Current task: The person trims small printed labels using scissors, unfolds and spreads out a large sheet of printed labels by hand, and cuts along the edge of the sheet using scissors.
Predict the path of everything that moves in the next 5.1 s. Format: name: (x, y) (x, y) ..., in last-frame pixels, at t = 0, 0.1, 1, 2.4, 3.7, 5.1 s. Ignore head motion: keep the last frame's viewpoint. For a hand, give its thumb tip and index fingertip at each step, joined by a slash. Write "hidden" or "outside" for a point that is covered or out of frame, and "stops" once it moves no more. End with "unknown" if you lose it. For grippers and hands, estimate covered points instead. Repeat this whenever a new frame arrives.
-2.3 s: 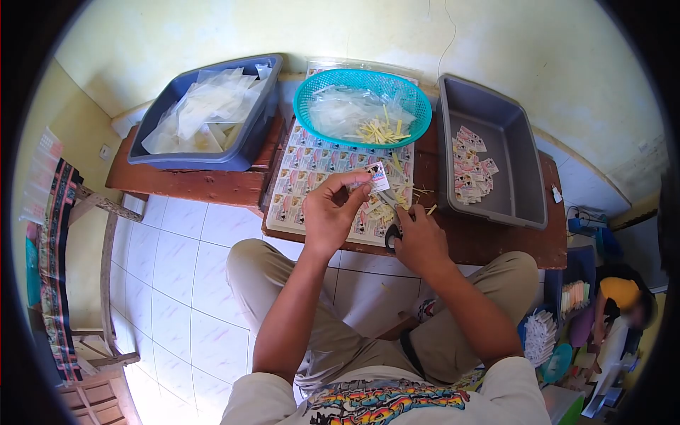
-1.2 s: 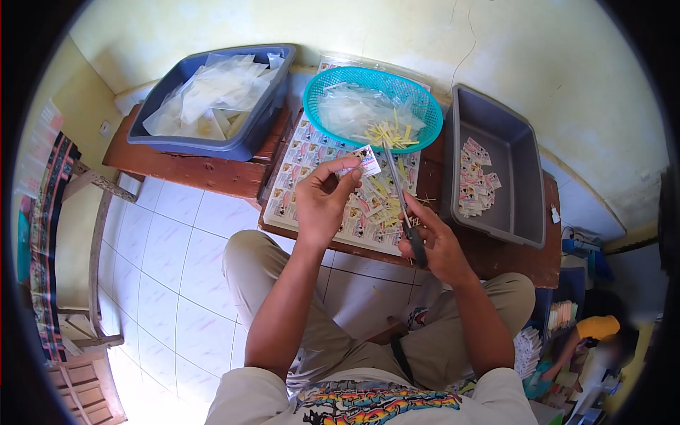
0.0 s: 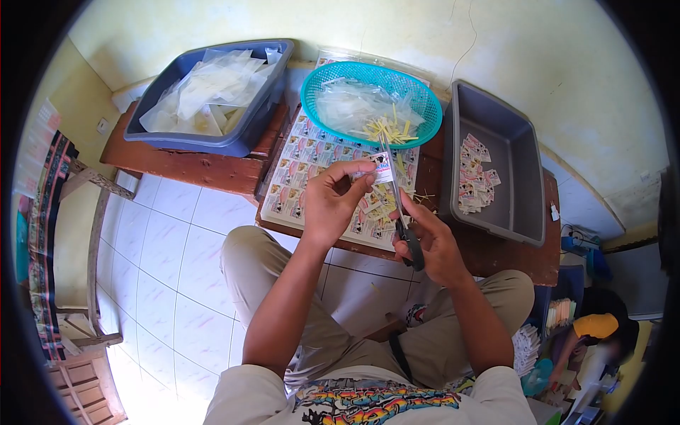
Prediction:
small printed label: (379, 168) (379, 168) (379, 168) (376, 169) (396, 177) (496, 162)
left hand: (371, 179)/(371, 166) (370, 178)/(370, 165) (370, 177)/(371, 166) (368, 179)/(368, 166) (387, 186)/(389, 172) (483, 182)/(493, 155)
right hand: (392, 250)/(400, 193) (392, 250)/(399, 193) (389, 247)/(399, 191) (394, 240)/(399, 203) (403, 242)/(403, 205) (504, 171)/(500, 158)

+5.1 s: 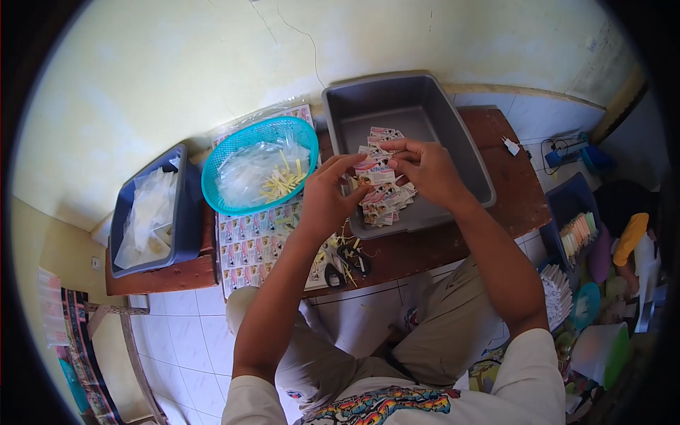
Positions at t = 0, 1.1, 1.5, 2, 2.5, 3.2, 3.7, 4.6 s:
small printed label: (375, 159) (388, 170) (388, 174) hidden hidden hidden hidden hidden
right hand: (391, 161)/(383, 148) (402, 176)/(396, 160) (407, 179)/(401, 160) (406, 171)/(402, 151) (347, 194)/(339, 168) (294, 254)/(288, 237) (294, 258)/(293, 239) (289, 247)/(284, 236)

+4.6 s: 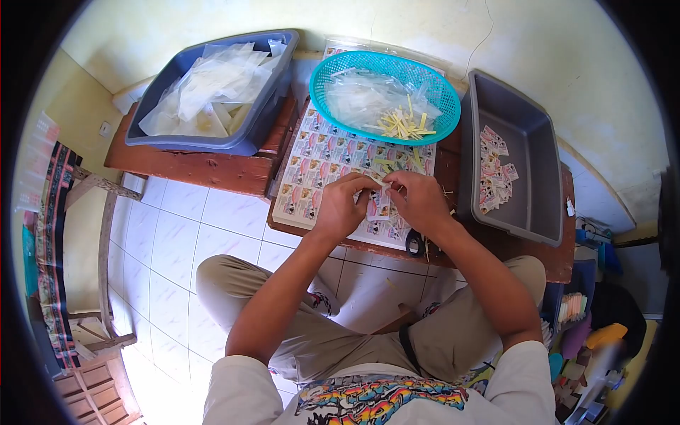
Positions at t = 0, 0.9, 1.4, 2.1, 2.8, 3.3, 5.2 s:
black-handled scissors: (415, 236) (415, 236) (415, 236) (416, 210) (430, 222) (432, 229) (430, 227)
small printed label: (379, 186) (408, 178) (404, 180) (376, 196) (389, 183) (405, 171) (409, 179)
left hand: (367, 190)/(377, 185) (407, 192)/(415, 159) (401, 198)/(405, 164) (372, 210)/(375, 184) (387, 200)/(389, 174) (400, 190)/(405, 168) (404, 196)/(407, 176)
right hand: (390, 193)/(389, 179) (418, 184)/(415, 182) (419, 211)/(422, 194) (415, 243)/(419, 207) (417, 261)/(428, 205) (419, 267)/(429, 203) (414, 258)/(425, 199)

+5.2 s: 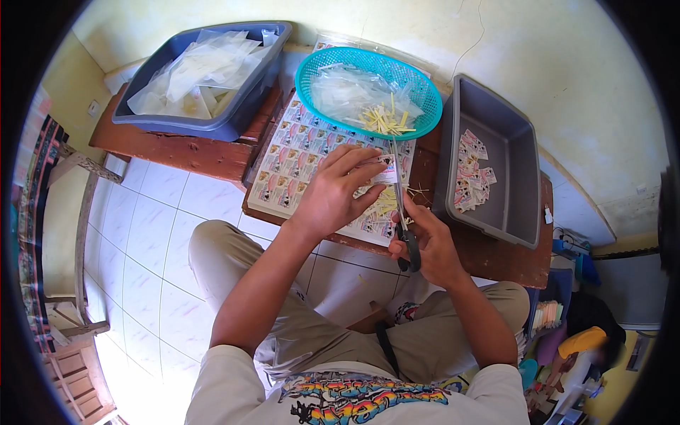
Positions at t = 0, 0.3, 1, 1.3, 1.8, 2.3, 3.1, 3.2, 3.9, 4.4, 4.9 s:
small printed label: (385, 170) (384, 170) (384, 170) (383, 169) (382, 169) (381, 168) (386, 171) (389, 172) (395, 184) (394, 187) (395, 170)
left hand: (379, 187)/(382, 167) (378, 187)/(383, 167) (378, 188)/(381, 166) (377, 187)/(381, 167) (376, 186)/(380, 166) (375, 184)/(379, 163) (378, 188)/(389, 158) (379, 189)/(392, 159) (381, 196)/(402, 173) (381, 201)/(405, 176) (383, 199)/(400, 169)
right hand: (386, 249)/(399, 192) (385, 248)/(398, 193) (385, 249)/(398, 193) (384, 249)/(398, 193) (384, 248)/(398, 194) (385, 242)/(401, 190) (395, 236)/(396, 197) (392, 238)/(394, 197) (408, 192)/(406, 173) (403, 195)/(402, 173) (408, 184)/(406, 169)

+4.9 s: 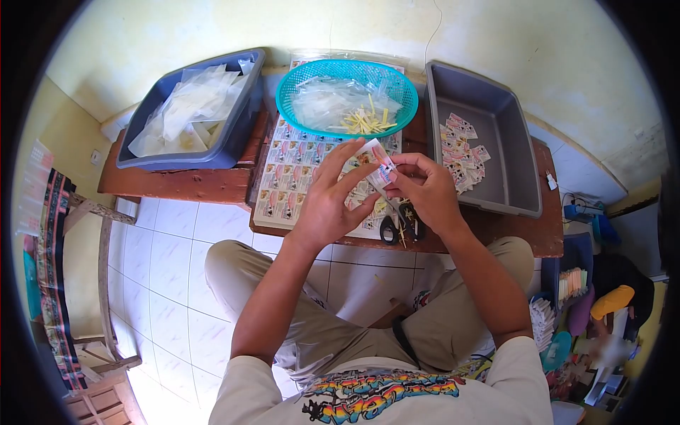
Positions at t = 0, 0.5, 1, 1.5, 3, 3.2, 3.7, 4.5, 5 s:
black-handled scissors: (396, 217) (396, 217) (396, 217) (392, 207) (383, 209) stops
small printed label: (376, 165) (371, 167) (372, 164) (361, 162) (348, 145) stops
left hand: (370, 194)/(378, 163) (365, 194)/(377, 163) (367, 182)/(368, 168) (361, 179)/(359, 167) (355, 166)/(348, 151) stops
right hand: (392, 175)/(389, 162) (390, 178)/(386, 167) (387, 179)/(384, 168) (394, 227)/(396, 196) (378, 245)/(378, 180) (377, 244)/(379, 177) (376, 239)/(380, 174) stops

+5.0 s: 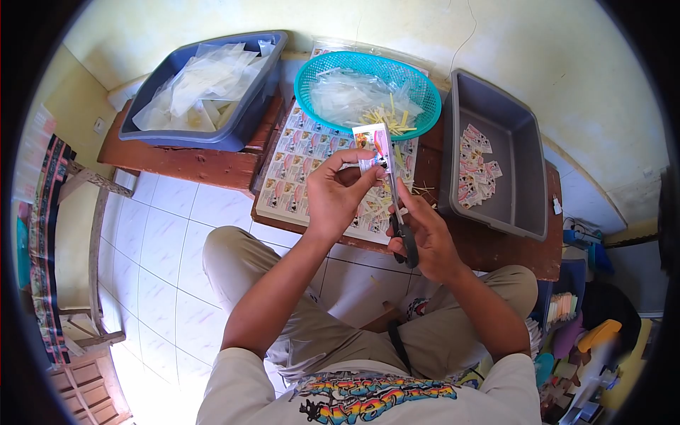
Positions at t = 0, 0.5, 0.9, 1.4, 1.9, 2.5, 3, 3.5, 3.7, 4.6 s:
left hand: (376, 172)/(371, 154) (376, 171)/(371, 153) (377, 170)/(372, 154) (378, 173)/(374, 157) (380, 174)/(375, 157) (381, 175)/(376, 158) (384, 179)/(380, 161) stops
right hand: (386, 247)/(396, 180) (382, 247)/(396, 181) (382, 248)/(395, 182) (385, 243)/(397, 181) (385, 242)/(397, 181) (387, 240)/(398, 180) (389, 236)/(402, 178) (388, 235)/(402, 179) (387, 235)/(402, 179) (389, 230)/(401, 181)

